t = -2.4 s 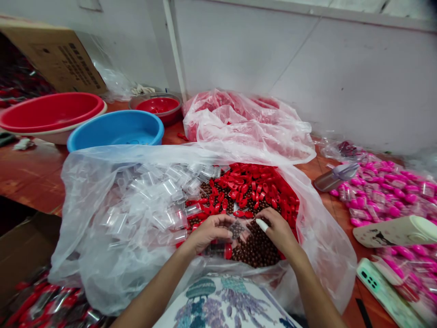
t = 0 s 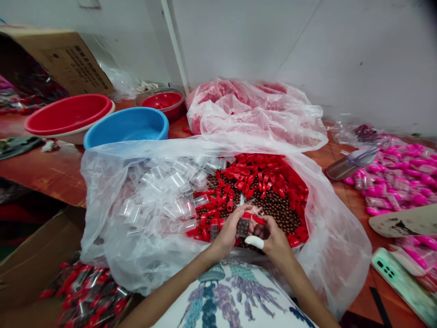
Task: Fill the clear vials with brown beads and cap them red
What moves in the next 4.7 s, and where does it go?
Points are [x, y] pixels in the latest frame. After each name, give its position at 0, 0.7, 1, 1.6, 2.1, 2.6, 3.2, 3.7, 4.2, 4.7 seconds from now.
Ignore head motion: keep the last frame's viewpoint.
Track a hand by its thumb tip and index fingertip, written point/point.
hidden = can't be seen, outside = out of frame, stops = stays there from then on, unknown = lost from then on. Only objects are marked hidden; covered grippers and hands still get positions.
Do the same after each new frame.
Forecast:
clear plastic vial: [243, 228] [247, 231] [245, 234] [241, 231] [239, 232] [224, 235] [224, 235] hidden hidden hidden
red vial cap: [247, 216] [251, 220] [248, 223] [244, 220] [242, 220] [226, 224] [226, 224] hidden hidden hidden
clear plastic vial: hidden hidden hidden hidden hidden [203, 176] [244, 203] [264, 207] [276, 205] [276, 210]
left hand: [244, 210]/[253, 208] [249, 211]/[257, 209] [249, 215]/[255, 211] [242, 210]/[252, 217] [239, 210]/[248, 213] [203, 182]/[201, 176] [245, 202]/[246, 199] [267, 209]/[267, 207] [275, 208]/[273, 204] [276, 212]/[273, 206]
right hand: [247, 238]/[254, 220] [249, 238]/[253, 213] [248, 239]/[250, 218] [243, 238]/[245, 211] [239, 243]/[243, 214] [227, 255]/[228, 218] [284, 226]/[275, 212] [295, 232]/[287, 216] [296, 230]/[287, 216] [292, 217]/[287, 202]

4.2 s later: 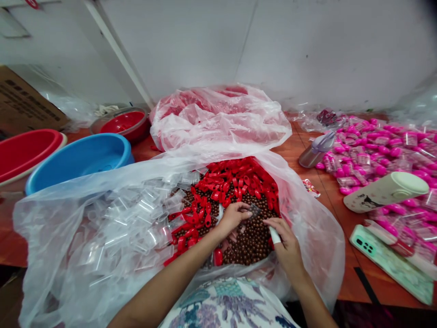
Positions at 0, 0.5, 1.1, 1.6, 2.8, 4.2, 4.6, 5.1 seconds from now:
clear plastic vial: [254, 210] [253, 216] [233, 222] [224, 220] [218, 220] [223, 226] [228, 227] [218, 242]
red vial cap: hidden hidden hidden hidden [225, 213] [229, 219] [233, 220] [220, 227]
left hand: [253, 214]/[252, 209] [252, 220]/[251, 212] [228, 225]/[235, 216] [221, 225]/[223, 218] [223, 225]/[224, 213] [227, 233]/[228, 218] [229, 234]/[228, 221] [214, 221]/[227, 214]
right hand: [275, 233]/[263, 220] [269, 220]/[262, 206] [245, 223]/[235, 215] [248, 204]/[241, 198] [227, 221]/[224, 210] [239, 229]/[229, 216] [231, 241]/[232, 216] [240, 240]/[238, 230]

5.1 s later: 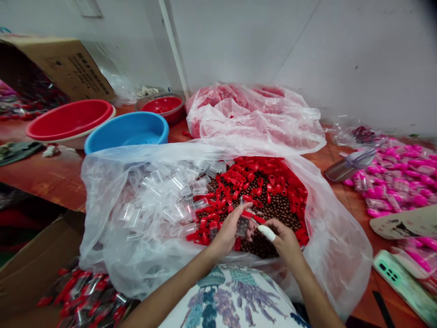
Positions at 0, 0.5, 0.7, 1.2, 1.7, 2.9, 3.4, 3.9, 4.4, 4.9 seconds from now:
clear plastic vial: [242, 227] [247, 231] [248, 232] [244, 240] [223, 238] hidden hidden hidden hidden hidden
red vial cap: [247, 214] [252, 219] [252, 220] [247, 228] [223, 225] hidden hidden hidden hidden hidden
red plastic cap: hidden hidden hidden hidden hidden [257, 200] [189, 119] hidden hidden hidden
clear plastic vial: hidden hidden hidden hidden hidden hidden hidden [207, 167] [231, 189] [253, 209]
left hand: [243, 207]/[253, 204] [247, 207]/[257, 209] [252, 209]/[260, 210] [247, 217]/[256, 214] [202, 192]/[206, 189] [262, 204]/[260, 206] [189, 109]/[187, 115] [210, 159]/[210, 156] [264, 221]/[260, 213] [253, 211]/[257, 207]
right hand: [262, 230]/[260, 222] [246, 240]/[254, 212] [246, 239]/[252, 213] [244, 247]/[245, 221] [224, 252]/[228, 219] [267, 215]/[261, 204] unknown

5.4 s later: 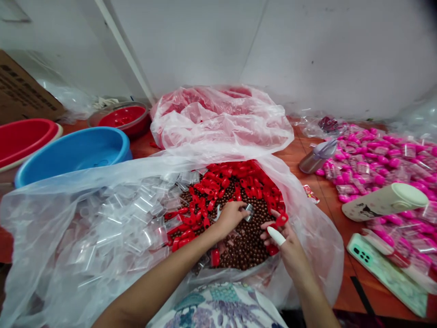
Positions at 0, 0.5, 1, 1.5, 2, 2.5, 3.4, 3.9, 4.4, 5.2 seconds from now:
clear plastic vial: [248, 212] [254, 207] [251, 216] [240, 229] [235, 234] [236, 238] hidden hidden [215, 245] [215, 261]
red vial cap: [281, 220] [272, 219] [272, 212] [249, 217] [243, 226] [244, 228] hidden hidden [217, 229] [217, 245]
left hand: [249, 213]/[249, 207] [254, 209]/[254, 203] [250, 217]/[252, 210] [240, 235]/[243, 222] [233, 240]/[238, 226] [233, 243]/[238, 228] [224, 229]/[233, 223] unknown
right hand: [269, 228]/[270, 214] [278, 223]/[269, 215] [273, 219]/[271, 207] [254, 228]/[251, 210] [251, 239]/[245, 222] [252, 234]/[244, 223] unknown

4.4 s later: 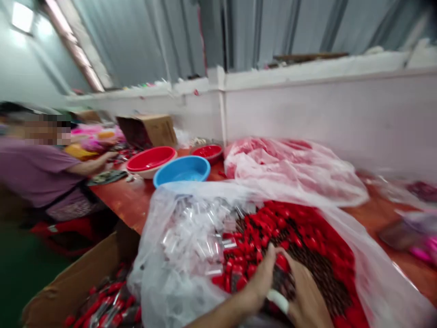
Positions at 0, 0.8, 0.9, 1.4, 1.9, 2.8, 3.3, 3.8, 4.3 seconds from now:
clear plastic vial: [279, 278] [278, 297] [265, 283] [242, 286] hidden hidden hidden hidden hidden
red vial cap: [281, 262] [281, 281] [267, 264] [243, 270] hidden hidden hidden hidden hidden
bunch of filled red-capped vials: hidden hidden hidden [253, 291] [254, 284] [262, 281] [228, 291] [98, 321] hidden
left hand: [269, 245]/[282, 245] [276, 264]/[286, 264] [262, 253]/[272, 251] [243, 300]/[233, 270] [252, 307]/[247, 268] [249, 273]/[254, 262] [220, 293]/[233, 269] outside/[89, 315] unknown
right hand: [277, 284]/[282, 258] [279, 307]/[282, 270] [285, 304]/[288, 268] [264, 309]/[265, 265] [259, 306]/[257, 267] [280, 282]/[282, 254] [239, 316]/[236, 269] outside/[149, 288] [244, 318]/[233, 314]

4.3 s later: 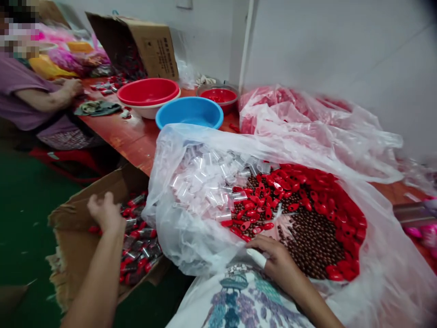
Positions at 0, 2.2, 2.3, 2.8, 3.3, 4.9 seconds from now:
clear plastic vial: hidden [313, 228] [312, 228] [304, 232] [300, 233] [286, 240]
red vial cap: hidden hidden [340, 242] [330, 234] [306, 232] [290, 232]

